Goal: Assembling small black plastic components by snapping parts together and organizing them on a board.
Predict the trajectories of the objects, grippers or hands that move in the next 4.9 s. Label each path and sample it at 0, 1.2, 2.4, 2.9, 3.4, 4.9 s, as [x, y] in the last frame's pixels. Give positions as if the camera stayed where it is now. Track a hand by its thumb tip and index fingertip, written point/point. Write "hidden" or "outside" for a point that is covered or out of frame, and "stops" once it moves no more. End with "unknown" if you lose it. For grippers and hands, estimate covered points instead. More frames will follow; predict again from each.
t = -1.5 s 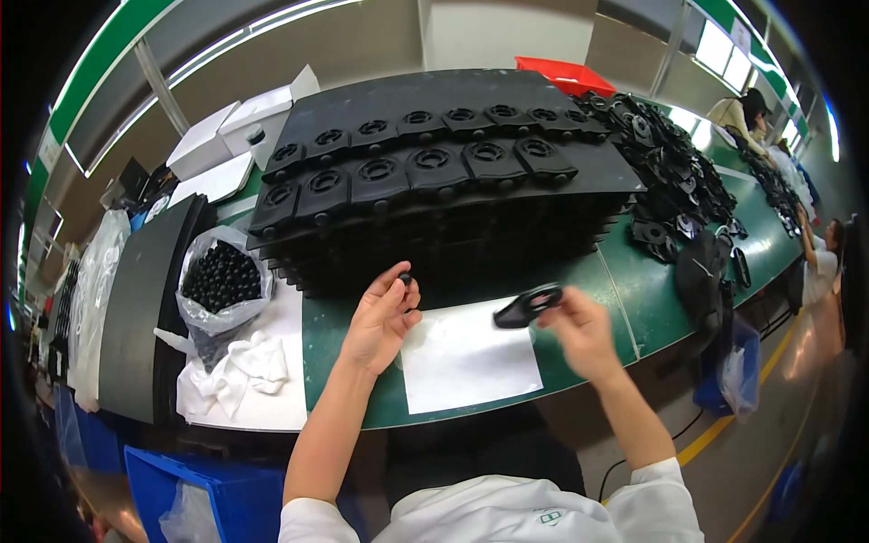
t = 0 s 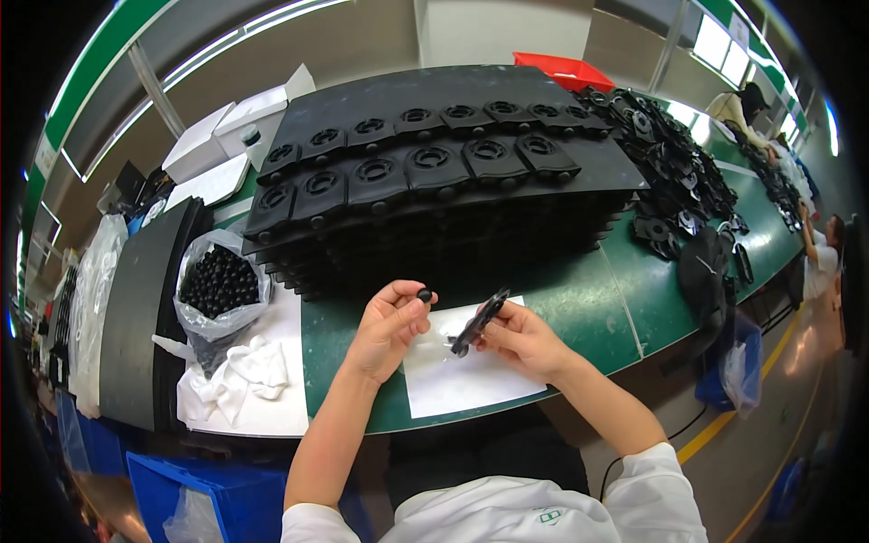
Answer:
black plastic plate with round hole: [481, 320] [501, 292] [485, 307] [594, 160] stops
small black round cap: [425, 295] [449, 310] [447, 326] [592, 184] [600, 181] [600, 181]
black plastic plate with round hole: hidden hidden [665, 232] [665, 232] [646, 230] [458, 335]
left hand: [420, 302]/[418, 289] [446, 320]/[443, 302] [456, 342]/[448, 311] [268, 282]/[257, 270] [226, 298]/[221, 291] [425, 276]/[420, 262]
right hand: [483, 331]/[476, 325] [497, 306]/[497, 291] [500, 316]/[498, 304] [599, 150]/[596, 148] [642, 233]/[640, 210] [478, 338]/[471, 328]

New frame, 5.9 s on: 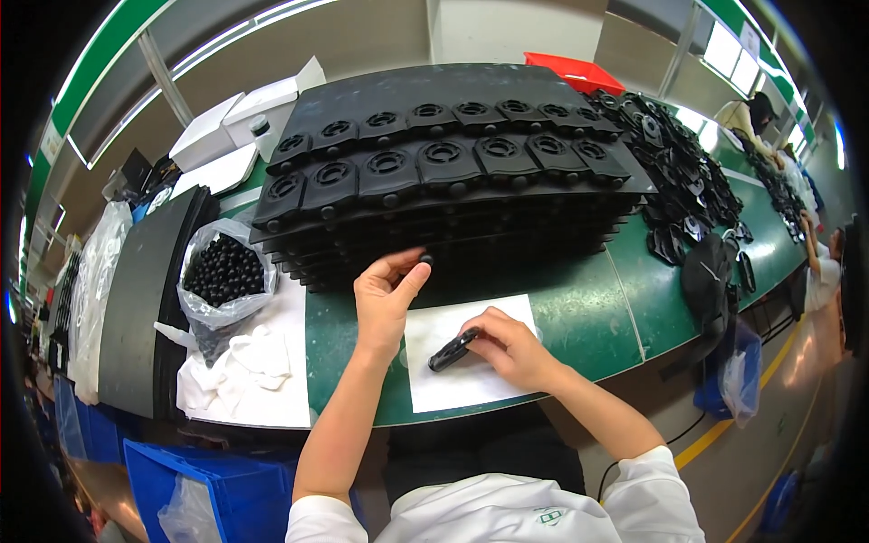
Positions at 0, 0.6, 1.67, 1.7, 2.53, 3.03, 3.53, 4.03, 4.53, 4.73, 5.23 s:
black plastic plate with round hole: [597, 159] [597, 159] [597, 159] [597, 159] [597, 159] [597, 159] [597, 159] [597, 159] [597, 159] [597, 159] [581, 149]
black plastic plate with round hole: [455, 349] [521, 306] [525, 286] [525, 286] [517, 295] [496, 293] [615, 233] [614, 168] [579, 91] stops
small black round cap: [426, 259] [455, 286] [468, 292] [468, 292] [472, 307] [469, 308] [588, 262] hidden hidden hidden hidden
left hand: [426, 265]/[422, 251] [451, 296]/[453, 273] [467, 305]/[468, 284] [468, 306]/[468, 284] [477, 327]/[479, 296] [485, 343]/[473, 309] [402, 272]/[432, 278] unknown
right hand: [474, 347]/[467, 333] [513, 314]/[515, 300] [523, 292]/[524, 280] [523, 292]/[524, 280] [517, 296]/[516, 288] [507, 307]/[498, 296] [625, 250]/[617, 238] [633, 158]/[624, 152] [630, 145]/[634, 105] [583, 187]/[576, 106] [563, 196]/[553, 123]

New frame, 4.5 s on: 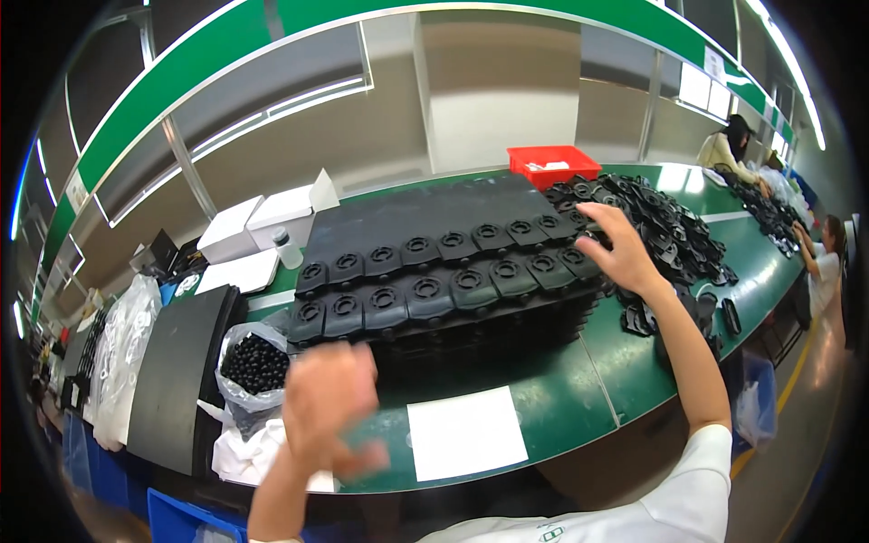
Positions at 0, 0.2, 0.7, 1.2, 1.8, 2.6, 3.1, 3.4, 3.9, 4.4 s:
black plastic plate with round hole: [550, 270] [550, 270] [536, 264] [481, 231] [506, 209] stops
black plastic plate with knob: [307, 320] [307, 320] [307, 320] [307, 320] [307, 320] [307, 320] hidden hidden hidden [311, 244]
black plastic plate with knob: [344, 315] [344, 315] [345, 304] [351, 258] hidden hidden [342, 251] [342, 251] hidden hidden
black plastic plate with knob: [384, 307] [384, 307] [382, 302] [383, 255] [378, 245] [378, 245] [378, 245] [378, 245] [378, 241] [378, 237]
black plastic plate with knob: [429, 297] [429, 297] [429, 297] [429, 297] [429, 297] [429, 297] [429, 297] [429, 297] [419, 269] [408, 231]
black plastic plate with knob: [472, 288] [472, 288] [472, 288] [472, 288] [472, 288] [472, 288] [472, 288] [472, 288] [455, 265] [440, 224]
black plastic plate with knob: [513, 278] [513, 278] [506, 272] [447, 234] [443, 229] [462, 220] [474, 215] stops
black plastic plate with knob: [312, 276] [312, 273] [311, 268] [321, 232] [320, 222] [320, 222] [320, 218] stops
black plastic plate with knob: [346, 266] [346, 266] [345, 260] [350, 226] [346, 216] [346, 216] [348, 215] stops
black plastic plate with knob: [383, 259] [383, 259] [383, 259] [382, 219] hidden hidden [377, 206] stops
black plastic plate with knob: [418, 250] [418, 250] [418, 250] [422, 217] [423, 210] [411, 199] stops
black plastic plate with knob: [455, 244] [455, 244] [455, 244] [470, 201] [459, 189] [436, 195] stops
black plastic plate with knob: [490, 236] [490, 236] [485, 232] [496, 196] [491, 186] [491, 186] [466, 189] stops
black plastic plate with knob: [524, 232] [524, 232] [516, 227] [524, 194] [518, 185] [518, 185] [493, 185] [488, 186] stops
black plastic plate with knob: [554, 227] [552, 225] [546, 221] [546, 206] [546, 191] [546, 191] [517, 183] [511, 183] stops
left hand: [395, 440]/[374, 385] [359, 341]/[333, 265] [374, 338]/[358, 270] [375, 276]/[364, 229] [411, 229]/[412, 211] [415, 209]/[395, 206] [355, 226]/[334, 212] [354, 223]/[335, 205] unknown
right hand: [581, 248]/[584, 209] [539, 296]/[531, 224] [525, 305]/[515, 240] [496, 251]/[492, 205] [443, 252]/[438, 232] [430, 211]/[440, 202] [497, 197]/[508, 185] [494, 193]/[503, 181] [425, 297]/[419, 270] [408, 241]/[406, 228]

